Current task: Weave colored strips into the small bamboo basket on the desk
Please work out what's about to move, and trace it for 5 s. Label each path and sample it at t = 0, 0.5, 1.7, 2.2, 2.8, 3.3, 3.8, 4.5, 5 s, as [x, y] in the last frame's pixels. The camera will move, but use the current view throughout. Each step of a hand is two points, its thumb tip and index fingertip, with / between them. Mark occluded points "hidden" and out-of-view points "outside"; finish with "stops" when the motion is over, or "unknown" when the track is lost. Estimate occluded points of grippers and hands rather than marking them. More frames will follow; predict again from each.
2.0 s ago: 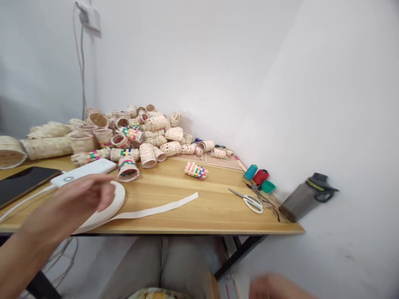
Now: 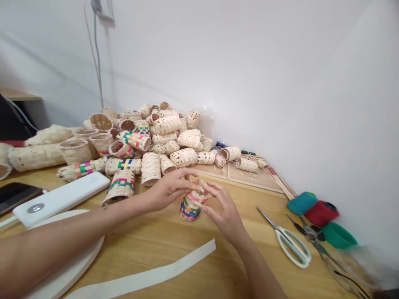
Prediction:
left hand: [192, 188]/[201, 189] [196, 201]/[201, 183] [195, 205]/[202, 190] [196, 206]/[201, 191] [195, 200]/[200, 187] [195, 206]/[197, 187] [195, 209]/[197, 188] [196, 211]/[199, 190] [194, 207]/[198, 188]
right hand: [201, 205]/[202, 188] [204, 206]/[205, 191] [199, 206]/[203, 190] [199, 205]/[204, 190] [199, 206]/[215, 182] [209, 209]/[206, 203] [212, 203]/[207, 202] [215, 202]/[208, 202] [213, 206]/[205, 203]

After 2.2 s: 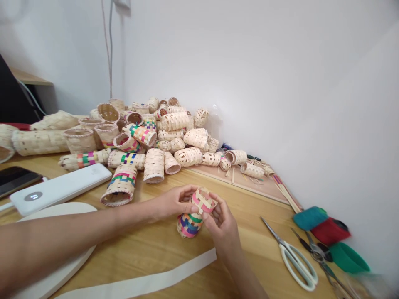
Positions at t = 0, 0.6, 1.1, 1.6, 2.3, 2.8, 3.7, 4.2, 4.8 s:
left hand: [200, 212]/[206, 195] [200, 205]/[205, 190] [199, 211]/[201, 190] [198, 214]/[202, 192] [199, 216]/[203, 193] [197, 212]/[202, 191] [198, 214]/[204, 194] [198, 203]/[204, 188] [200, 208]/[204, 182]
right hand: [203, 211]/[208, 194] [203, 212]/[220, 186] [214, 217]/[211, 211] [218, 211]/[212, 209] [221, 210]/[213, 209] [218, 214]/[210, 209] [209, 216]/[206, 215] [212, 213]/[217, 192] [203, 215]/[205, 192]

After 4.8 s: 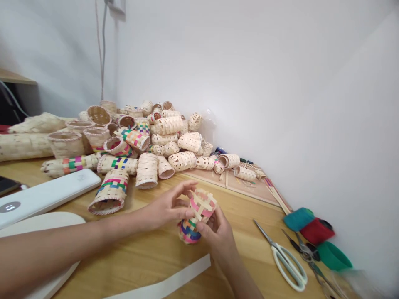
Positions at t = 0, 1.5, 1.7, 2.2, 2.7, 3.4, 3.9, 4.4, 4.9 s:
small bamboo basket with colored strips: [196, 216] [197, 217] [197, 218] [197, 218] [197, 219] [186, 211] stops
left hand: [194, 213]/[198, 186] [193, 210]/[191, 213] [193, 209]/[190, 213] [192, 205]/[193, 210] [190, 194]/[198, 185] [197, 215]/[195, 189] [196, 209]/[196, 192] [196, 221]/[194, 194] [195, 220]/[193, 193]
right hand: [198, 221]/[199, 197] [191, 225]/[201, 198] [191, 225]/[201, 197] [192, 223]/[202, 198] [202, 217]/[202, 198] [213, 214]/[212, 207] [208, 217]/[203, 211] [206, 221]/[199, 217] [205, 221]/[197, 220]

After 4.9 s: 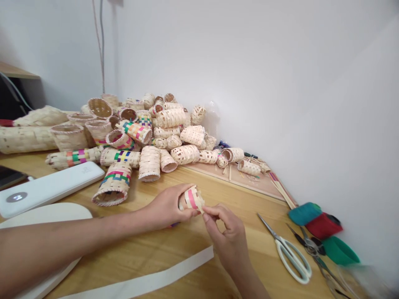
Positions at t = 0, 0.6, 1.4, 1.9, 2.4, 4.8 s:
small bamboo basket with colored strips: [188, 204] [183, 219] [190, 215] [195, 213] stops
left hand: [198, 212]/[196, 186] [202, 212]/[202, 204] [198, 206]/[205, 191] stops
right hand: [207, 214]/[200, 212] [206, 215]/[203, 213] [210, 206]/[207, 189] [208, 207]/[205, 203] [207, 208]/[204, 206] [210, 214]/[208, 217]

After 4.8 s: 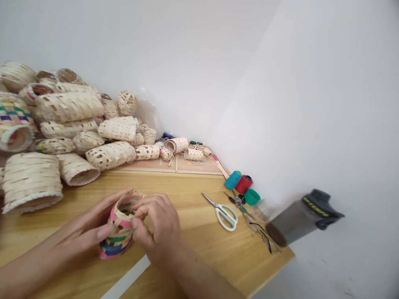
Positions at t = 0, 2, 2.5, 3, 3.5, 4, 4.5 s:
small bamboo basket with colored strips: [120, 226] [131, 188] stops
teal thread spool: [233, 180] [233, 180] [233, 180] [228, 172] [192, 195] [178, 228] [184, 232]
white-handled scissors: [221, 212] [217, 207] [211, 208] stops
right hand: [133, 220]/[133, 224] [219, 209]/[213, 204] [240, 181]/[244, 173] [231, 168]/[232, 164] [202, 181]/[201, 174] [176, 243]/[176, 217] [191, 226]/[182, 214]

